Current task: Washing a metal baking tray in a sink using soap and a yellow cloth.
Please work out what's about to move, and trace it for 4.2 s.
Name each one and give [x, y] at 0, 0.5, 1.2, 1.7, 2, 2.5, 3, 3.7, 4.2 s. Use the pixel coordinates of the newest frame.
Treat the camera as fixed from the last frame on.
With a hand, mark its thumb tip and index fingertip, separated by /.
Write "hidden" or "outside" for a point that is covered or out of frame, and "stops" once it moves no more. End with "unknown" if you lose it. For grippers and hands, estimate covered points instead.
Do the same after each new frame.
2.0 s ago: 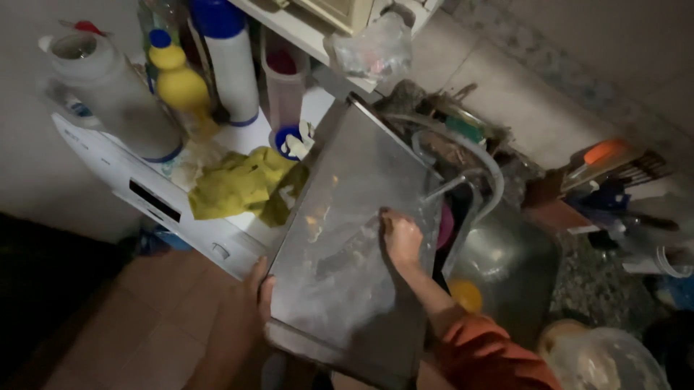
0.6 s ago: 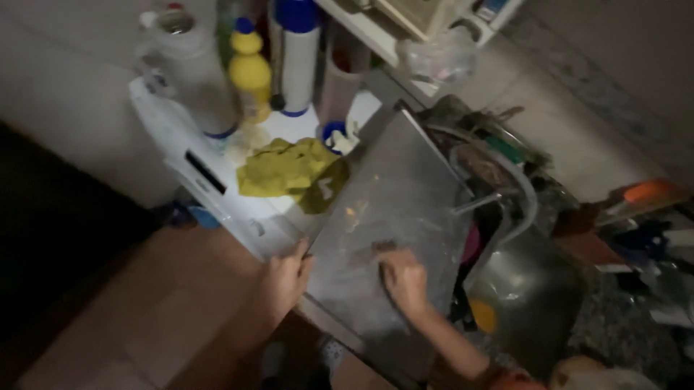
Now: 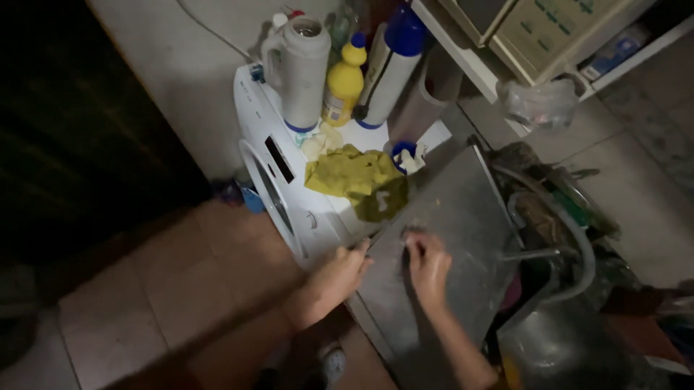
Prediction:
large metal baking tray: [434, 271] [436, 275] [438, 272] [435, 266] [430, 263] [425, 263] [423, 262] [429, 260] [437, 257]
small steel wool scrubber: [411, 235] [416, 228] [384, 268] [461, 214] [482, 261] [463, 213] [439, 208] [484, 285] hidden
left hand: [371, 260]/[367, 243] [370, 266]/[365, 245] [366, 261]/[362, 246] [361, 265]/[358, 240] [393, 231]/[380, 223] [419, 201]/[417, 201] [415, 197]/[413, 199] [417, 205]/[415, 206] [436, 214]/[421, 211]
right hand: [414, 239]/[414, 235] [418, 235]/[417, 229] [391, 278]/[386, 269] [464, 214]/[464, 207] [480, 260]/[483, 255] [457, 211]/[463, 207] [442, 209]/[447, 203] [485, 282]/[489, 277] [496, 276]/[497, 266]

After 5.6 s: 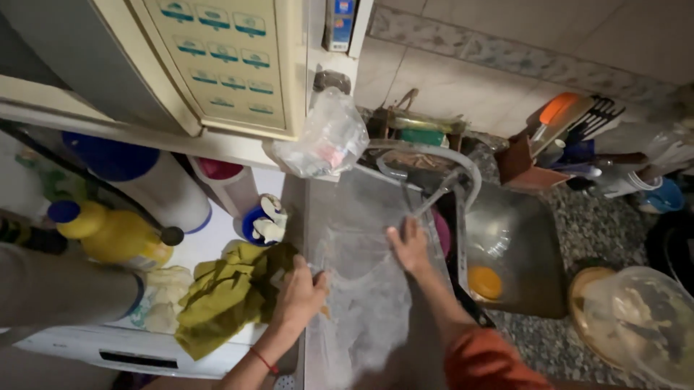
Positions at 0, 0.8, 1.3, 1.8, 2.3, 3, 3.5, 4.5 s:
large metal baking tray: [371, 287] [377, 290] [377, 289] [379, 293] [383, 292] [385, 287] [381, 295] [375, 287]
small steel wool scrubber: hidden hidden hidden [459, 366] [453, 293] [471, 377] [415, 375] [504, 194]
right hand: [390, 231]/[405, 220] [417, 282]/[438, 263] [419, 295]/[433, 273] [464, 389]/[463, 360] [456, 311]/[456, 292] outside/[479, 375] outside/[419, 387] [502, 209]/[507, 191]

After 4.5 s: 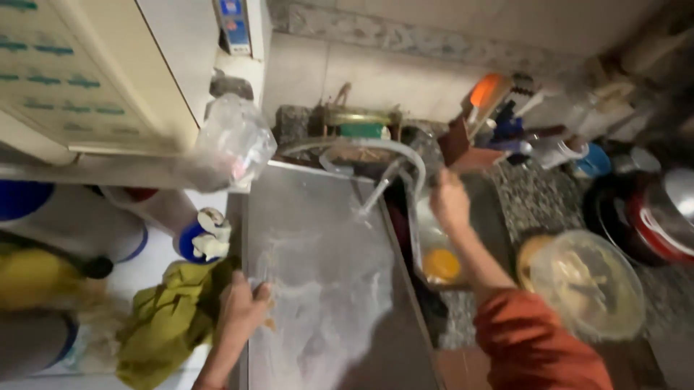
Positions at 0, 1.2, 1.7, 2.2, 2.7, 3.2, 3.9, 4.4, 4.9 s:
large metal baking tray: [323, 287] [331, 265] [331, 267] [324, 272] [323, 276] [315, 285] stops
small steel wool scrubber: [439, 175] [446, 132] [437, 171] [331, 200] [337, 190] [282, 213] [260, 240] [251, 219] [264, 252]
left hand: [267, 284]/[247, 282] [270, 286]/[249, 284] [270, 285]/[252, 286] [269, 283]/[247, 280] [268, 284]/[246, 278] [261, 284]/[245, 282] [250, 283]/[245, 280] stops
right hand: [440, 191]/[441, 172] [443, 134]/[442, 128] [436, 172]/[434, 163] [343, 206]/[339, 201] [336, 193]/[334, 189] [289, 221]/[283, 216] [265, 248]/[265, 244] [248, 221]/[249, 208] [271, 261]/[268, 259]

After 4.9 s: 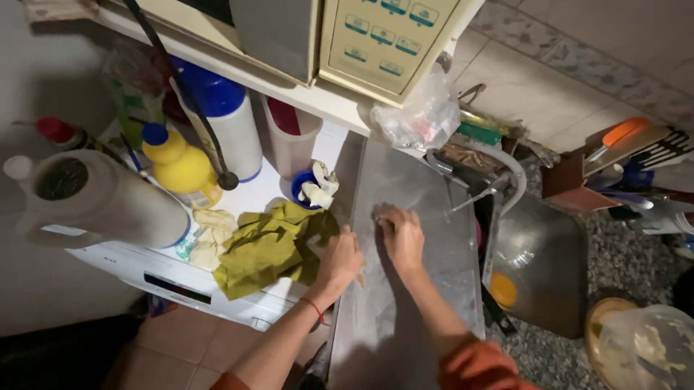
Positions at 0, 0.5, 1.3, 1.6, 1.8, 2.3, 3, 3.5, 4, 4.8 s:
small steel wool scrubber: [382, 218] [376, 229] [373, 222] [389, 229] [372, 254] [377, 237] [357, 283] [411, 277] [426, 268] [484, 229]
right hand: [386, 228]/[384, 226] [381, 233]/[380, 226] [376, 227]/[374, 219] [386, 239]/[384, 233] [376, 255]/[375, 247] [378, 244]/[376, 237] [365, 288]/[363, 282] [416, 285]/[416, 278] [425, 274]/[425, 271] [483, 232]/[481, 230]

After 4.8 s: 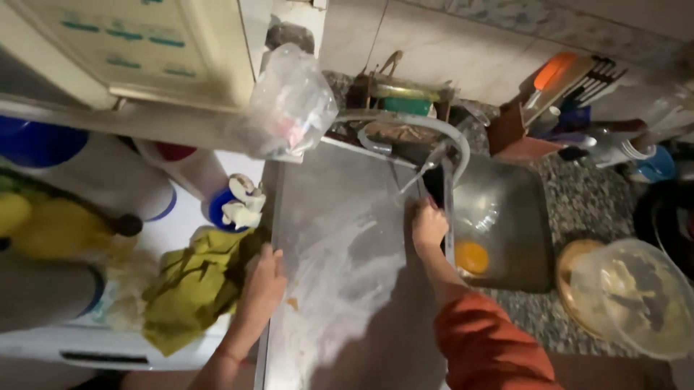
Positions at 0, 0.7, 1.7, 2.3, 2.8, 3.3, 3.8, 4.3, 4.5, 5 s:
large metal baking tray: [349, 260] [351, 259] [342, 267] [350, 267] [352, 274] stops
small steel wool scrubber: [423, 204] [353, 201] hidden hidden hidden hidden [342, 295] [386, 336] [403, 352] outside
left hand: [281, 251]/[274, 255] [294, 259]/[272, 252] [293, 260]/[272, 254] [293, 259]/[269, 250] [298, 259]/[277, 254] stops
right hand: [423, 207]/[421, 205] [359, 219]/[351, 201] [353, 173]/[371, 161] [380, 242]/[399, 224] [390, 280]/[410, 259] [347, 305]/[372, 273] [323, 345]/[346, 293] [353, 302]/[375, 265] [339, 288]/[364, 253] outside

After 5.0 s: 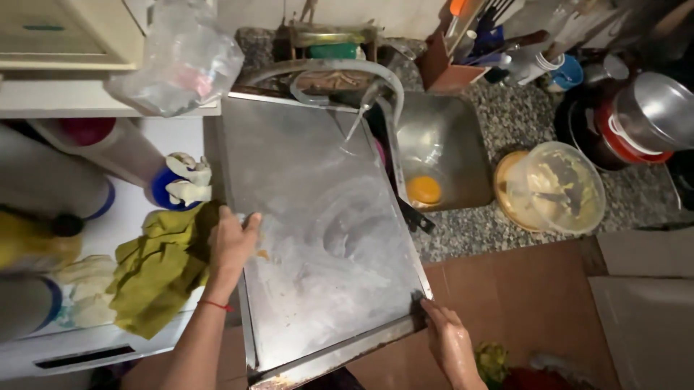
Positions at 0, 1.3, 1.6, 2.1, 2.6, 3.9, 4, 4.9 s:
large metal baking tray: [317, 222] [315, 218] [316, 217] [312, 216] [315, 216] [312, 208] stops
small steel wool scrubber: [421, 302] [306, 305] [359, 286] [365, 255] [371, 272] [383, 183] [391, 210] [323, 232]
right hand: [431, 322]/[424, 301] [318, 321]/[306, 313] [375, 289]/[375, 277] [368, 267]/[363, 267] [377, 278]/[373, 273] [383, 196]/[384, 185] [396, 224]/[395, 210] [325, 241]/[319, 235]

